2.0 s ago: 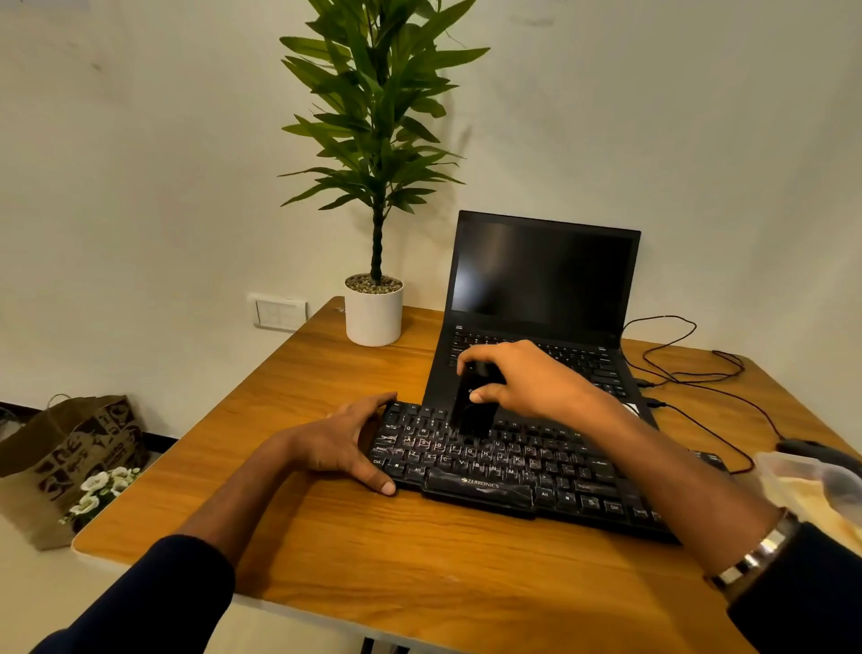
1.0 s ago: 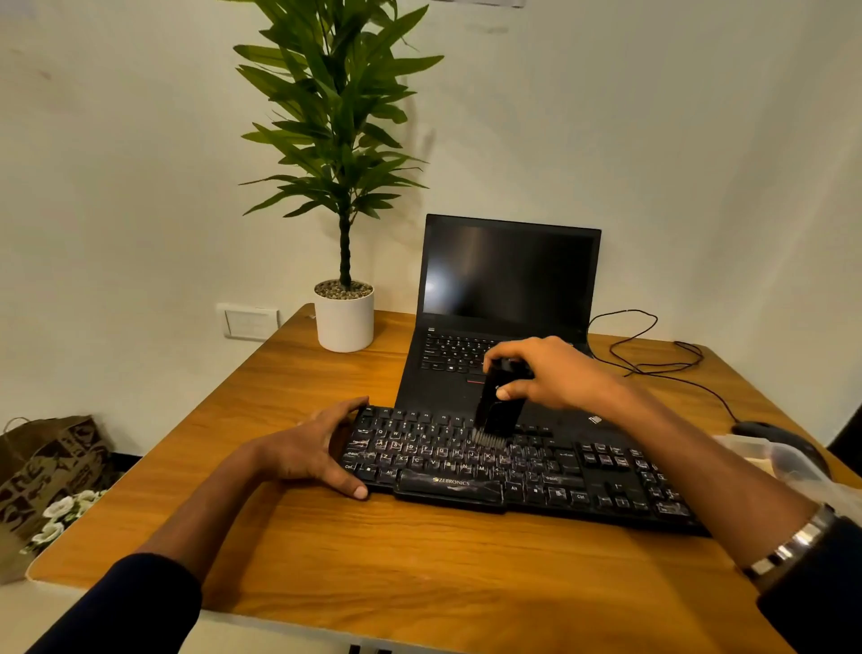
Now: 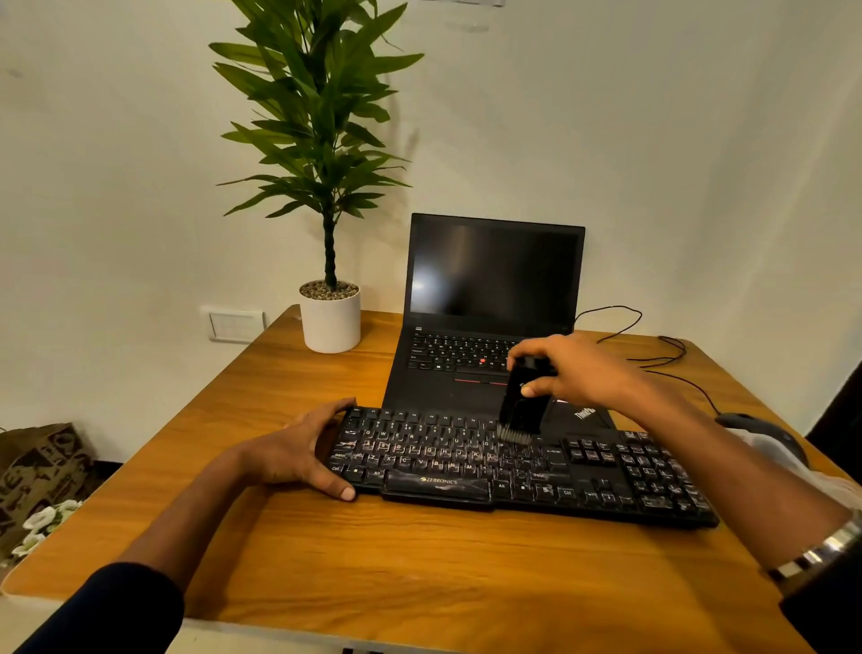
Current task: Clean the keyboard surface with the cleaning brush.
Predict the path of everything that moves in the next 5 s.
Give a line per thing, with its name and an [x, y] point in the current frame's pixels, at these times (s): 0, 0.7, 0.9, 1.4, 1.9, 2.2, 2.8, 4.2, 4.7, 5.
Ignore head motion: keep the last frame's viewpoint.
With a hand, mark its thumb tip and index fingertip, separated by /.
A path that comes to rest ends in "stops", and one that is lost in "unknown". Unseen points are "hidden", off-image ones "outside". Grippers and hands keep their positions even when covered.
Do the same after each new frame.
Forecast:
black cleaning brush: [524, 399] [534, 394] [542, 406] [550, 406] [549, 405] [466, 384] [362, 399] [429, 402] [436, 403] [519, 411]
right hand: [522, 390]/[505, 368] [535, 391]/[517, 367] [537, 401]/[519, 381] [546, 403]/[526, 384] [544, 401]/[525, 381] [466, 378]/[451, 348] [364, 395]/[346, 366] [427, 400]/[408, 380] [435, 398]/[416, 376] [518, 404]/[496, 387]

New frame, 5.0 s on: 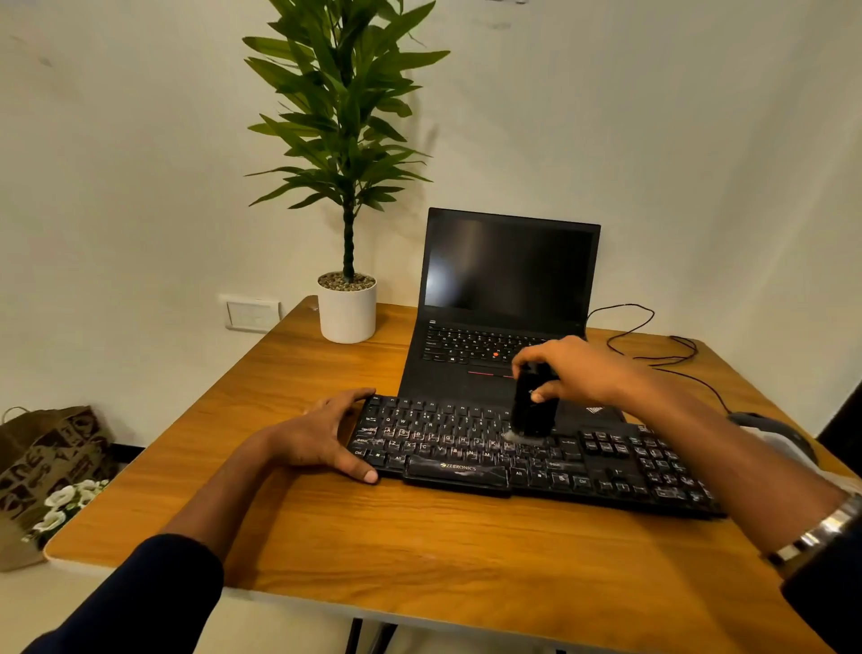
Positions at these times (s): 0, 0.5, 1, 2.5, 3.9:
black cleaning brush: [533, 402] [527, 400] [543, 399] [448, 405] [373, 396]
right hand: [533, 395]/[512, 378] [530, 394]/[509, 375] [545, 393]/[526, 373] [446, 400]/[430, 377] [374, 391]/[358, 363]

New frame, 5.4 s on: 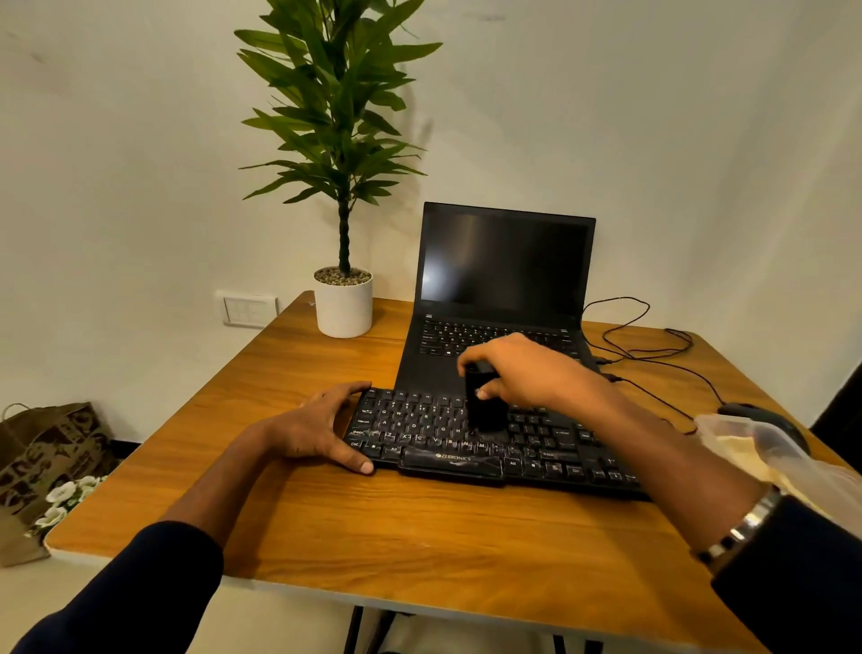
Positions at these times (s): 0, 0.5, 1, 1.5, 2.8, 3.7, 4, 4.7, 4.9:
black cleaning brush: [485, 398] [523, 404] [500, 396] [602, 407] [453, 408] [436, 407] [410, 399] [406, 401] [383, 392]
right hand: [478, 393]/[458, 374] [529, 397]/[509, 379] [495, 393]/[478, 371] [600, 397]/[578, 377] [447, 402]/[430, 381] [428, 400]/[412, 375] [412, 390]/[395, 364] [399, 396]/[386, 363] [384, 382]/[370, 353]

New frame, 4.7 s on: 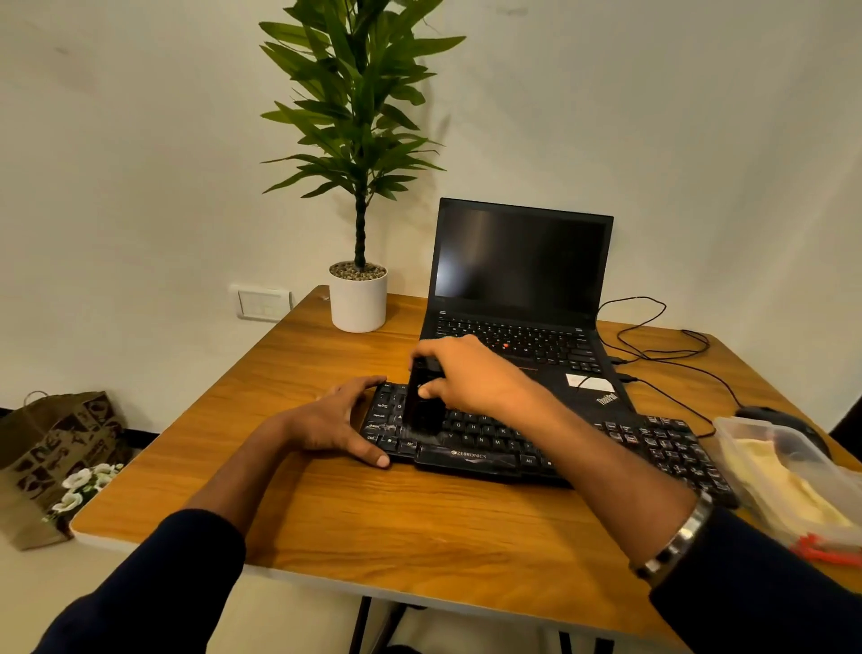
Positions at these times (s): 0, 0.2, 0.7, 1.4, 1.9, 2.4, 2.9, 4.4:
black cleaning brush: [424, 396] [402, 387] [468, 395] [401, 394] [391, 390] [399, 385] [393, 389] [420, 406]
right hand: [417, 392]/[404, 358] [403, 377]/[389, 348] [464, 385]/[448, 363] [401, 386]/[388, 359] [385, 383]/[371, 353] [393, 375]/[372, 354] [396, 383]/[373, 357] [409, 401]/[391, 370]

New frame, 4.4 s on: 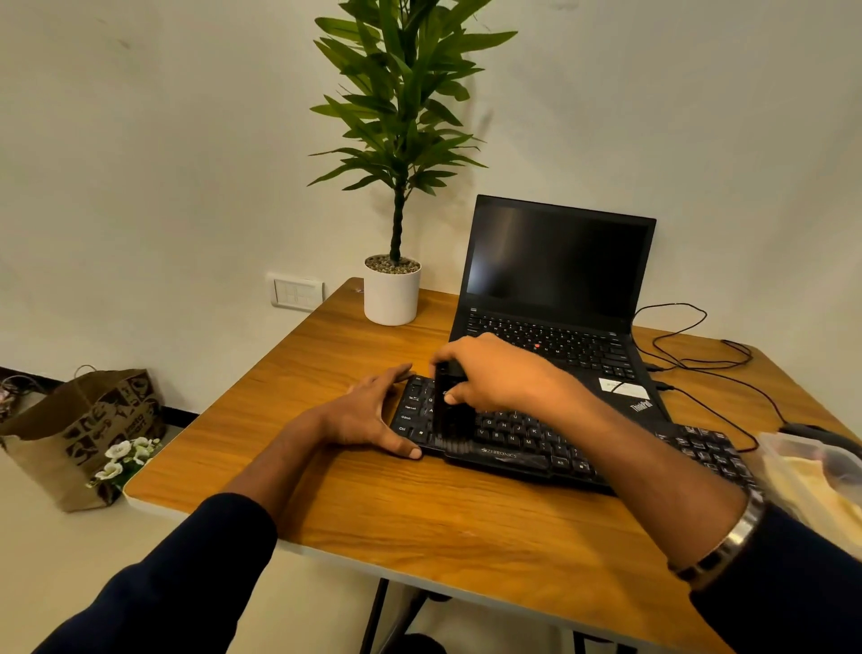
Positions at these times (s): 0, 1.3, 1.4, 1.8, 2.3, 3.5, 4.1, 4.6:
black cleaning brush: [454, 401] [566, 427] [599, 423] [550, 413] [657, 437] [572, 398] [601, 422] [598, 392]
right hand: [443, 395]/[426, 364] [568, 417]/[548, 400] [596, 413]/[576, 398] [548, 404]/[529, 387] [662, 427]/[635, 408] [575, 388]/[555, 366] [602, 413]/[579, 396] [602, 386]/[583, 365]

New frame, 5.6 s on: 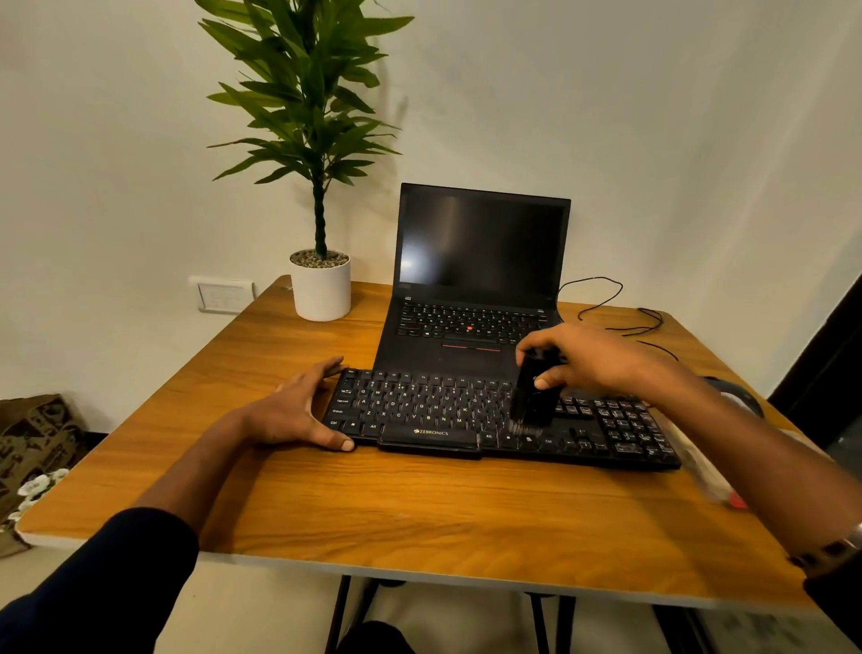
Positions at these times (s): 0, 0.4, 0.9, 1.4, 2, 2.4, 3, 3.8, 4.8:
black cleaning brush: [536, 388] [503, 365] [479, 376] [477, 357] [456, 382] [449, 370] [434, 352] [405, 364] [384, 355]
right hand: [537, 382]/[517, 368] [506, 358]/[487, 339] [476, 368]/[459, 353] [475, 354]/[459, 334] [450, 372]/[435, 357] [447, 366]/[429, 348] [437, 345]/[421, 327] [407, 352]/[391, 335] [387, 351]/[363, 325]

